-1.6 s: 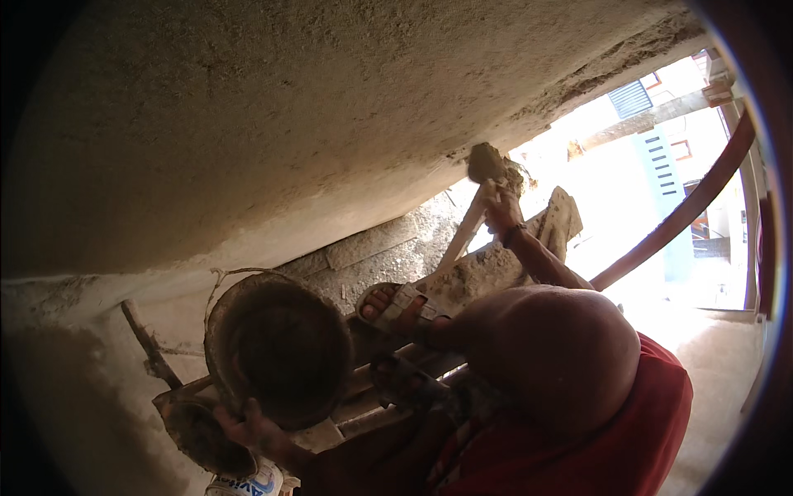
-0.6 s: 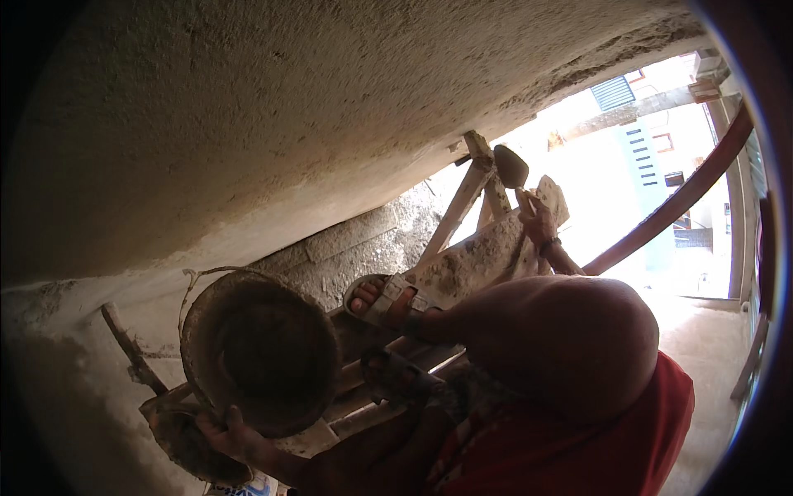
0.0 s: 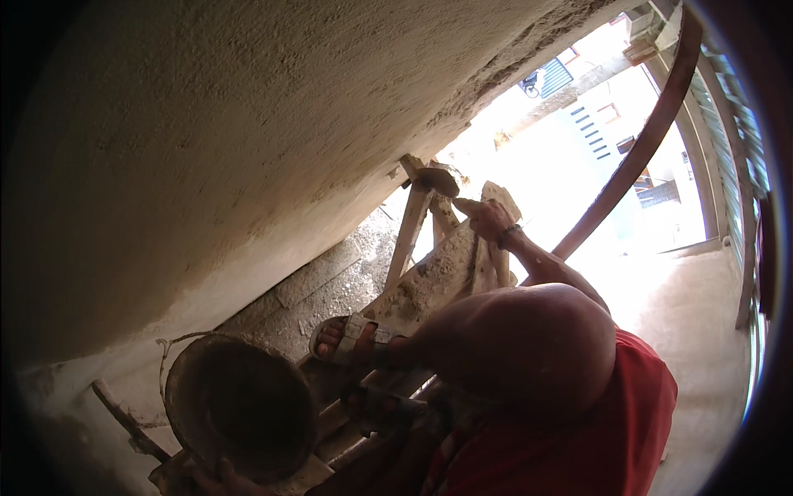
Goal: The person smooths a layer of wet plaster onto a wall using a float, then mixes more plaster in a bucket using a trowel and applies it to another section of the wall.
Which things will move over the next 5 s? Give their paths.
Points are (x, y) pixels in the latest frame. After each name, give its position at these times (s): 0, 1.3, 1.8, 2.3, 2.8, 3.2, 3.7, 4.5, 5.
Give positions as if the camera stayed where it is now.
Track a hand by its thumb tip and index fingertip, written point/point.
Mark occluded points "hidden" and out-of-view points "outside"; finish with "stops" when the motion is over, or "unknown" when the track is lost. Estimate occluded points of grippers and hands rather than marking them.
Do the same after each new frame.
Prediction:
mortar-coated bucket with wire handle: (239, 407) (263, 432) (259, 438) (256, 437) (253, 445) (256, 444) (255, 437) (252, 433) (242, 431)
wooden-handled metal trowel: (446, 187) (263, 296) (235, 424) (285, 433) (242, 414) (265, 422) (274, 444) (231, 408) (259, 422)
left hand: (220, 454)/(199, 458) (278, 480)/(259, 481) (272, 481)/(252, 479) (271, 477)/(253, 482) (243, 473)/(254, 477) (247, 470)/(263, 478) (247, 475)/(265, 485) (244, 471)/(252, 479) (224, 455)/(224, 460)
right hand: (475, 216)/(456, 201) (351, 276)/(313, 278) (258, 406)/(242, 400) (313, 410)/(291, 410) (266, 404)/(259, 394) (274, 404)/(274, 382) (280, 431)/(281, 416) (265, 385)/(245, 395) (268, 383)/(256, 399)

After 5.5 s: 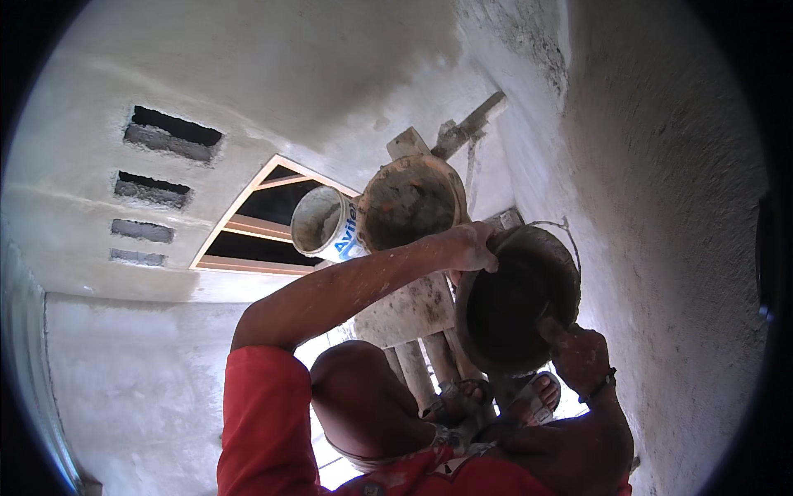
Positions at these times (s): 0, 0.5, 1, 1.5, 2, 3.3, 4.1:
mortar-coated bucket with wire handle: (518, 300) (509, 312) (515, 303) (492, 138) (412, 110) (369, 96) (312, 107)
wooden-handled metal trowel: (533, 312) (528, 323) (547, 319) (546, 168) (475, 87) (437, 117) (538, 57)
left hand: (502, 272)/(492, 248) (491, 295)/(485, 279) (494, 284)/(504, 272) (448, 141)/(463, 123) (380, 113)/(393, 92) (334, 113)/(339, 97) (279, 133)/(280, 113)
right hand: (559, 346)/(550, 333) (552, 352)/(541, 335) (574, 345)/(570, 324) (580, 207)/(571, 172) (516, 88)/(520, 80) (463, 132)/(479, 119) (527, 43)/(543, 48)

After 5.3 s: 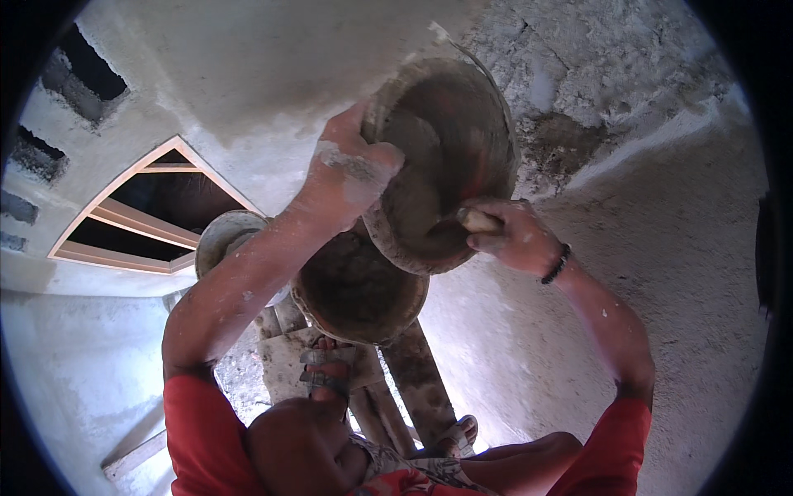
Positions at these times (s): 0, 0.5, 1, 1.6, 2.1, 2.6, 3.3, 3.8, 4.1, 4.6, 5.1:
mortar-coated bucket with wire handle: (439, 165) (387, 124) (340, 118) (423, 137) (439, 146) (347, 101) (379, 117) (442, 139) (451, 153) (407, 118) (345, 117)
wooden-handled metal trowel: (440, 219) (444, 168) (569, 130) (486, 140) (438, 203) (431, 128) (589, 119) (472, 127) (452, 206) (446, 155) (476, 65)
left hand: (394, 150)/(403, 118) (321, 138)/(325, 120) (286, 135)/(291, 108) (372, 140)/(378, 104) (388, 140)/(392, 109) (291, 122)/(292, 91) (322, 132)/(326, 105) (394, 149)/(400, 103) (408, 153)/(418, 103) (348, 136)/(348, 111) (295, 135)/(296, 104)
right hand: (473, 241)/(470, 210) (494, 216)/(493, 179) (596, 138)/(595, 137) (543, 166)/(531, 145) (466, 227)/(460, 194) (506, 177)/(502, 138) (600, 136)/(591, 120) (516, 165)/(503, 148) (473, 223)/(470, 200) (482, 201)/(486, 163) (539, 82)/(531, 78)

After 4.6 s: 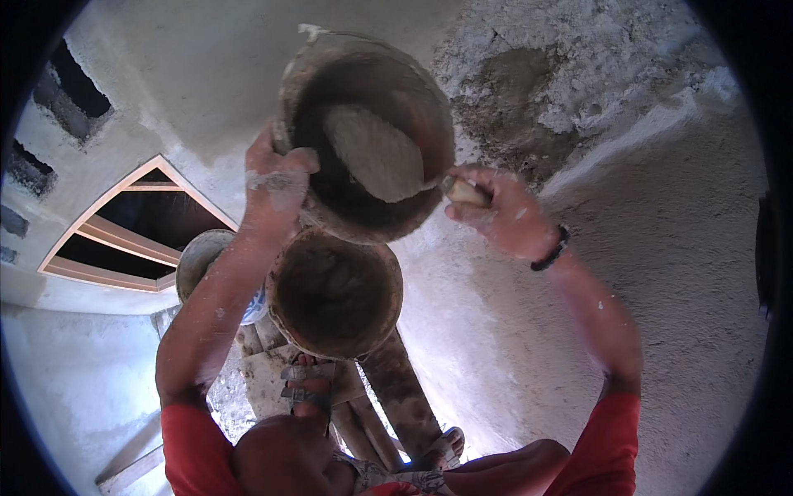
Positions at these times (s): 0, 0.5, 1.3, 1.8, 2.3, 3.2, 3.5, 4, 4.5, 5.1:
mortar-coated bucket with wire handle: (365, 136) (306, 139) (355, 132) (351, 114) (351, 130) (352, 130) (341, 126) (264, 113) (277, 123) (327, 117)
wooden-handled metal trowel: (406, 171) (437, 78) (405, 173) (350, 133) (381, 170) (374, 188) (369, 157) (322, 99) (529, 11) (372, 152)
left hand: (308, 158)/(309, 132) (258, 159)/(260, 127) (302, 162)/(300, 129) (297, 149)/(302, 108) (306, 149)/(309, 107) (300, 151)/(302, 111) (290, 147)/(289, 118) (219, 145)/(213, 121) (230, 150)/(230, 121) (274, 155)/(271, 129)
right hand: (444, 215)/(448, 176) (501, 90)/(494, 87) (422, 199)/(419, 187) (382, 189)/(367, 150) (433, 196)/(407, 165) (395, 206)/(390, 175) (407, 190)/(402, 158) (398, 139)/(396, 92) (534, 20)/(543, 17) (384, 185)/(387, 179)

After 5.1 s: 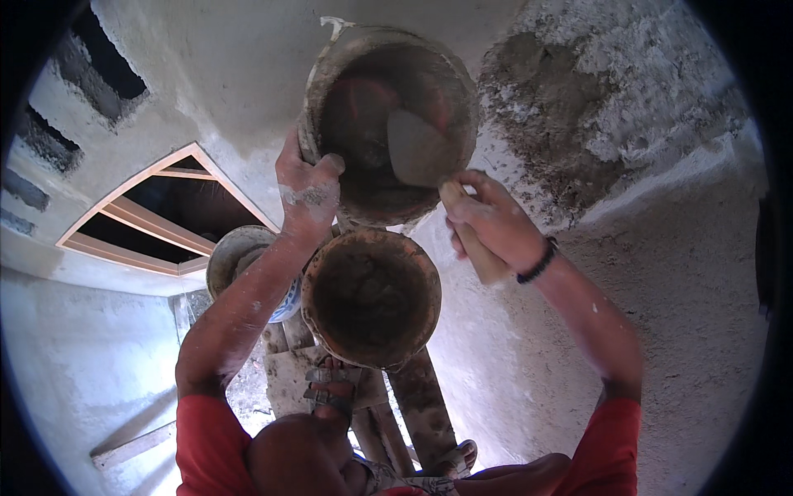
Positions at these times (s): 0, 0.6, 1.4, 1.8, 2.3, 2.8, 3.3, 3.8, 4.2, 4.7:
mortar-coated bucket with wire handle: (389, 125) (407, 130) (423, 133) (422, 128) (340, 97) (361, 109) (384, 115) (405, 108) (423, 124) (415, 122)
wooden-handled metal trowel: (434, 167) (432, 122) (453, 156) (418, 186) (410, 88) (632, 36) (492, 156) (424, 103) (440, 106) (431, 156)
left hand: (331, 158)/(329, 131) (346, 153)/(350, 109) (370, 153)/(363, 98) (374, 147)/(371, 105) (287, 125)/(282, 103) (308, 142)/(301, 106) (330, 144)/(324, 115) (343, 147)/(336, 101) (363, 147)/(364, 109) (360, 152)/(350, 101)
right hand: (444, 202)/(444, 195) (471, 170)/(445, 140) (481, 177)/(469, 156) (434, 211)/(430, 179) (477, 146)/(478, 88) (614, 41)/(622, 33) (516, 181)/(506, 172) (448, 166)/(435, 123) (485, 157)/(460, 124) (465, 198)/(456, 167)

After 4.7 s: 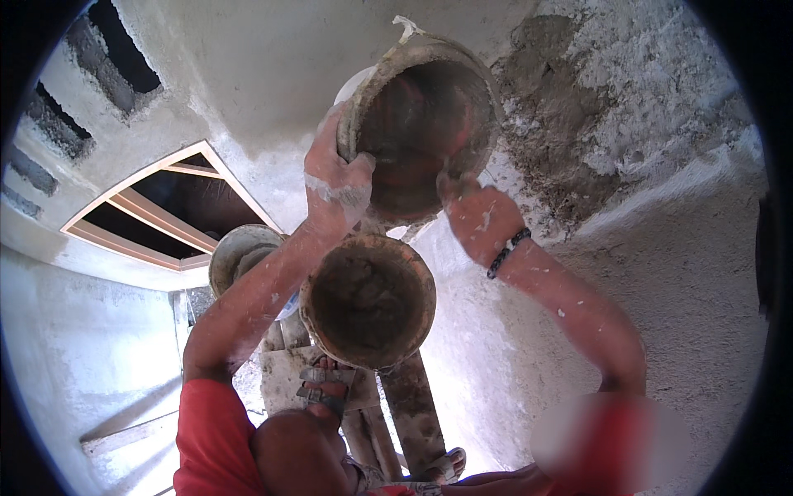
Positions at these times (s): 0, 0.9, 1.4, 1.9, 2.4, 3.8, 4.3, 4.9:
mortar-coated bucket with wire handle: (415, 130) (425, 128) (431, 150) (388, 128) (354, 132) (414, 146) (387, 138) (366, 142)
wooden-handled metal trowel: (431, 164) (453, 126) (429, 193) (413, 168) (439, 121) (453, 203) (427, 215) (603, 177)
left hand: (362, 157)/(355, 108) (370, 151)/(361, 93) (372, 159)/(373, 102) (331, 144)/(326, 128) (306, 154)/(302, 131) (355, 152)/(345, 110) (314, 146)/(314, 124) (317, 149)/(309, 128)
right hand: (462, 206)/(455, 175) (474, 149)/(473, 142) (450, 222)/(443, 194) (445, 207)/(441, 182) (487, 198)/(501, 130) (478, 218)/(471, 193) (471, 263)/(463, 225) (602, 202)/(600, 194)

